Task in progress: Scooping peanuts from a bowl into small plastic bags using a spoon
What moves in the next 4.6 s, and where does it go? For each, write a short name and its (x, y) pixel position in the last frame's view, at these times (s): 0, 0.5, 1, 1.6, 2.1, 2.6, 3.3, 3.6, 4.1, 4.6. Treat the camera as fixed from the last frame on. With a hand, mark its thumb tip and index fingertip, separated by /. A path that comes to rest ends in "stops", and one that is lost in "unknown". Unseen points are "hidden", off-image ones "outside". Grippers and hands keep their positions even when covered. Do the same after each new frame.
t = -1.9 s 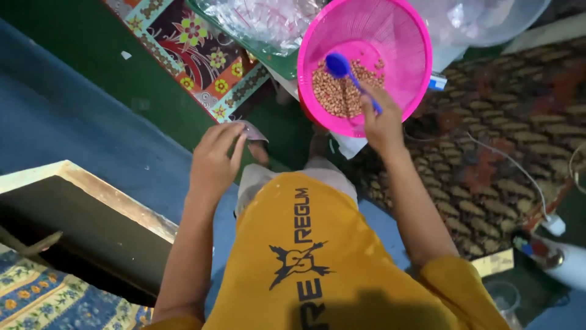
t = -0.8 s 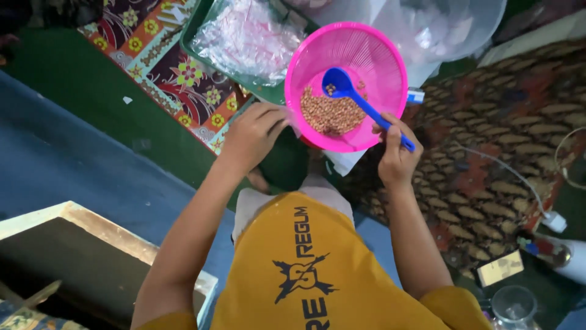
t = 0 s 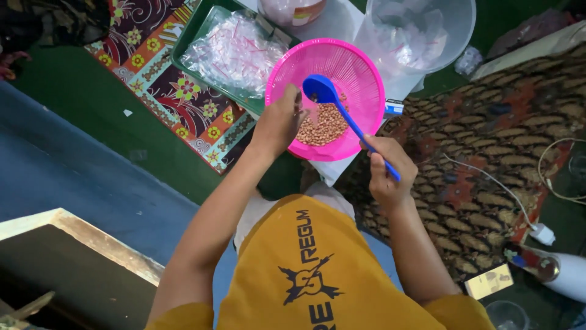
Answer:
blue plastic spoon: (346, 117) (345, 122) (358, 124) (325, 157) (348, 165) (400, 201) (369, 240) (374, 239) (387, 194) (301, 178)
small clear plastic bag: (307, 109) (296, 111) (305, 117) (274, 163) hidden hidden hidden hidden hidden hidden
small clear plastic bag: hidden hidden hidden hidden hidden hidden hidden hidden (248, 87) (273, 168)
left hand: (308, 114)/(299, 102) (293, 116)/(291, 103) (299, 122)/(301, 121) (275, 171)/(274, 165) (260, 131)/(267, 122) (259, 59)/(244, 35) (246, 60)/(254, 51) (241, 58)/(246, 56) (252, 89)/(251, 83) (278, 181)/(274, 171)
right hand: (375, 150)/(363, 135) (374, 162)/(364, 143) (367, 162)/(359, 144) (281, 170)/(274, 162) (303, 156)/(309, 134) (360, 182)/(359, 182) (319, 219)/(323, 220) (325, 219)/(329, 218) (333, 194)/(329, 186) (264, 179)/(270, 171)

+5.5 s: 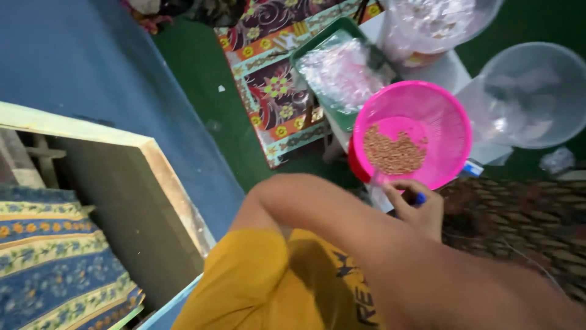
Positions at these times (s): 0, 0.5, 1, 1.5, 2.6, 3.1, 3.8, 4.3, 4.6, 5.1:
blue plastic spoon: (417, 200) (383, 197) (401, 212) (362, 210) (395, 186) (421, 178) (404, 159) (435, 160) (435, 157) (441, 175)
small clear plastic bag: (378, 186) (339, 174) (388, 186) (330, 174) (339, 174) (334, 155) (318, 144) (368, 142) (391, 141) (376, 138)
left hand: (428, 218)/(444, 209) (406, 271)/(456, 268) (391, 183)/(405, 176) (325, 183)/(338, 180) (338, 184)/(339, 182) (332, 165)/(332, 158) (313, 154)/(312, 149) (366, 145)/(369, 141) (390, 147)/(385, 134) (377, 143)/(374, 138)
right hand: (384, 187)/(388, 183) (347, 187)/(350, 182) (395, 180)/(398, 177) (338, 177)/(338, 173) (346, 182)/(345, 176) (458, 170)/(437, 163) (411, 175)/(412, 168) (459, 190)/(452, 180) (451, 206)/(447, 192) (445, 233)/(440, 205)

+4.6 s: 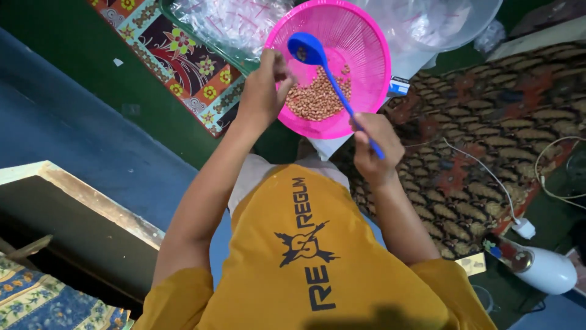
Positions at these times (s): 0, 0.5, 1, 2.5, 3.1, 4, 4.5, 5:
blue plastic spoon: (332, 84) (339, 105) (312, 133) (494, 81) (383, 96) (381, 204) (322, 170) (321, 133)
small clear plastic bag: (292, 74) (274, 77) (278, 131) hidden hidden hidden hidden hidden
small clear plastic bag: hidden hidden hidden hidden hidden hidden (238, 38) (281, 124)
left hand: (294, 81)/(282, 68) (277, 82)/(272, 77) (281, 139)/(278, 121) (275, 150)/(280, 140) (232, 152)/(236, 150) (253, 31)/(255, 31) (234, 41)/(236, 38) (293, 139)/(285, 125)
right hand: (360, 136)/(356, 119) (354, 171)/(348, 138) (279, 135)/(280, 129) (581, 71)/outside (335, 53)/(343, 32) (330, 180)/(333, 180) (297, 169)/(294, 174) (281, 141)/(286, 130)

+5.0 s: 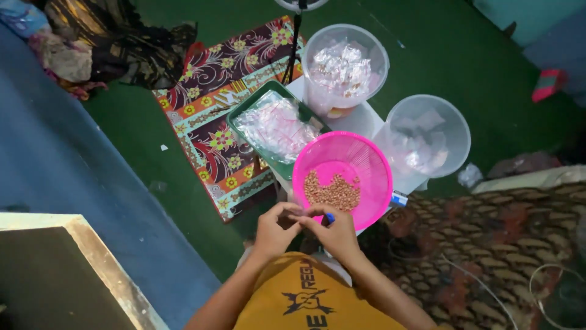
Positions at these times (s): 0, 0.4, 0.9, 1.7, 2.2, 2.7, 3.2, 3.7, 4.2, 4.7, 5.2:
blue plastic spoon: (331, 219) (326, 245) (339, 239) (341, 171) (335, 182) (348, 185) (313, 190) (330, 217) (322, 223) (323, 231) (492, 181)
small clear plastic bag: (299, 207) (292, 210) (285, 227) (261, 210) (259, 207) (301, 181) (291, 172) (304, 213) (298, 215) (274, 225) hidden
left hand: (306, 222)/(301, 209) (296, 221)/(292, 215) (280, 241)/(280, 232) (257, 213)/(258, 211) (256, 210)/(256, 208) (303, 185)/(299, 176) (291, 179)/(285, 172) (303, 216)/(304, 207) (295, 217)/(297, 215) (274, 221)/(273, 219) (297, 233)/(300, 223)
right hand: (297, 221)/(302, 213) (295, 217)/(295, 215) (293, 226)/(299, 229) (353, 185)/(352, 176) (353, 202)/(350, 193) (380, 219)/(371, 205) (331, 241)/(331, 224) (307, 217)/(317, 199) (297, 220)/(297, 215) (279, 222)/(280, 222) (544, 190)/(527, 178)

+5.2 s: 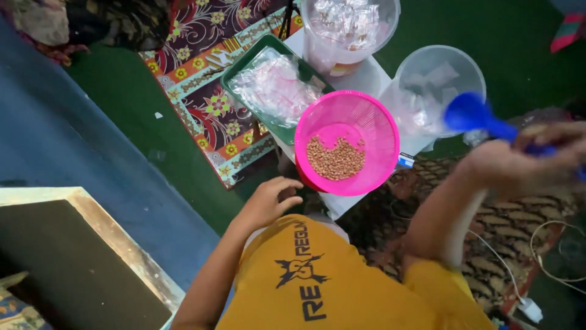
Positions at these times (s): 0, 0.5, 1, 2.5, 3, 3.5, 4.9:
blue plastic spoon: (513, 135) (380, 166) (372, 262) (342, 204) (331, 176) (341, 200) (346, 149)
small clear plastic bag: hidden hidden hidden (294, 168) (301, 171) (292, 185) (257, 179)
left hand: (300, 196)/(303, 186) (263, 190)/(265, 185) (283, 112)/(284, 106) (314, 186)/(309, 184) (302, 182)/(300, 180) (282, 199)/(286, 189) (258, 186)/(256, 181)
right hand: (572, 141)/(554, 129) (339, 132)/(347, 120) (324, 229)/(327, 229) (304, 184)/(307, 177) (303, 179)/(304, 176) (298, 188)/(301, 185) (364, 165)/(360, 156)

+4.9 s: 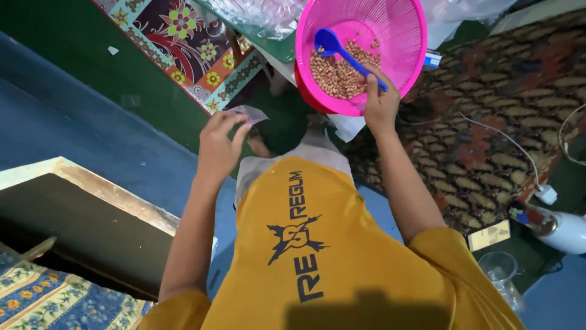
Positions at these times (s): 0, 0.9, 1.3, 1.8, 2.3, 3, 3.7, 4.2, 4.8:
blue plastic spoon: (348, 59) (395, 66) (408, 79) (360, 115) (382, 114) (345, 109) (358, 112) (408, 69) (433, 50)
small clear plastic bag: (248, 116) (345, 47) (312, 69) (326, 114) (330, 121) (311, 112) (310, 117) hidden hidden
left hand: (252, 124)/(248, 117) (349, 50)/(336, 40) (313, 77)/(309, 69) (326, 119)/(322, 105) (323, 114)/(325, 112) (307, 119)/(303, 112) (307, 115)/(308, 115) (287, 129)/(281, 111) (304, 151)/(305, 142)
right hand: (372, 76)/(365, 65) (418, 120)/(413, 104) (446, 141)/(421, 110) (327, 119)/(327, 114) (328, 120)/(328, 119) (312, 116)/(311, 110) (308, 118)/(310, 117) outside/(435, 24) (379, 15)/outside

